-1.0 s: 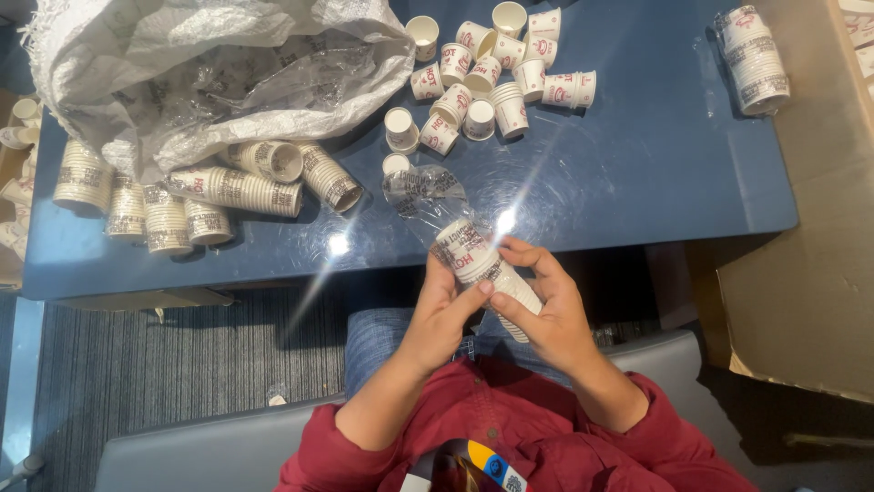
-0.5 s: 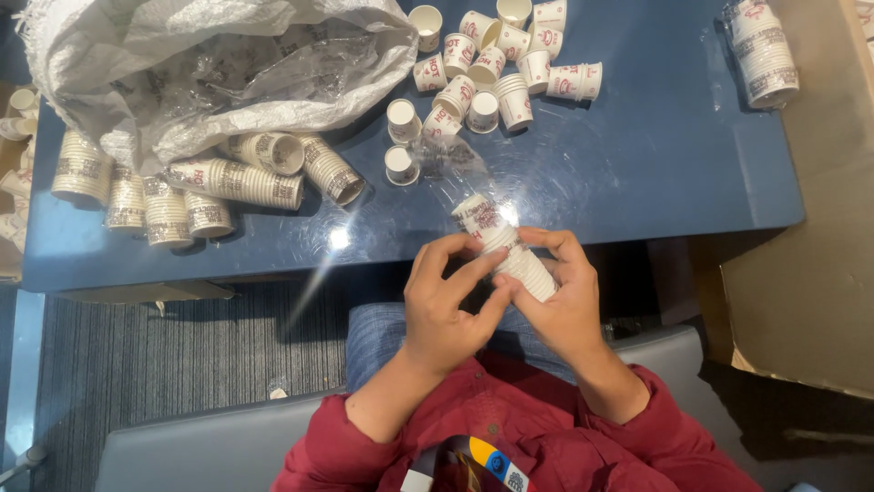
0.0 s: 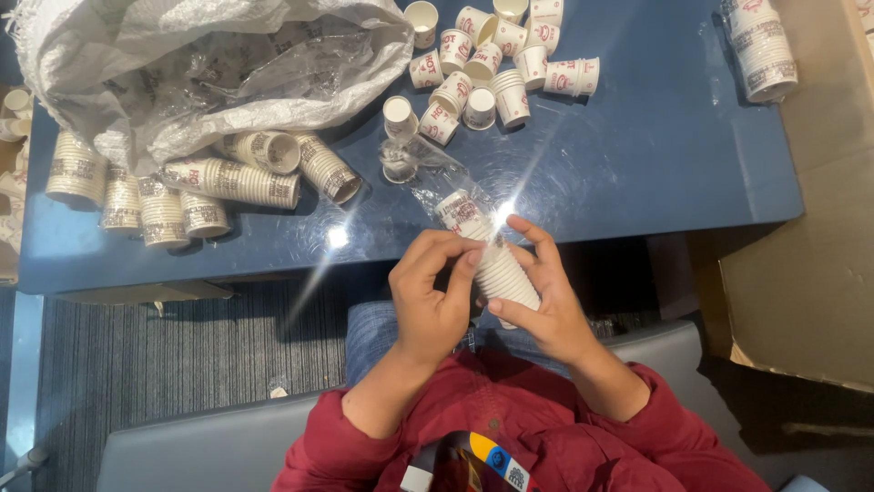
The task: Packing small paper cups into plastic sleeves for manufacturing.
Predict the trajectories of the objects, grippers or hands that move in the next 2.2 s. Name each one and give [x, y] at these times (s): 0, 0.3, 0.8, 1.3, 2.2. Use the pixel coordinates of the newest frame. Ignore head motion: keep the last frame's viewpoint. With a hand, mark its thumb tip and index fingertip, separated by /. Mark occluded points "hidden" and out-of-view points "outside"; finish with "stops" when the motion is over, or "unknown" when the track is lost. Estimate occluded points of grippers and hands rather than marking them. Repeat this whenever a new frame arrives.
stack of white paper cups: [489, 254] [489, 253] [484, 256] [495, 256] [505, 242]
clear printed plastic sleeve: [440, 186] [445, 189] [453, 204] [470, 201] [483, 176]
left hand: [477, 253]/[478, 247] [499, 270]/[487, 243] [500, 303]/[510, 283] [491, 260]/[479, 216] [493, 274]/[485, 273]
right hand: [493, 305]/[508, 224] [489, 303]/[506, 231] [490, 308]/[502, 234] [509, 281]/[517, 234] [589, 256]/[525, 212]

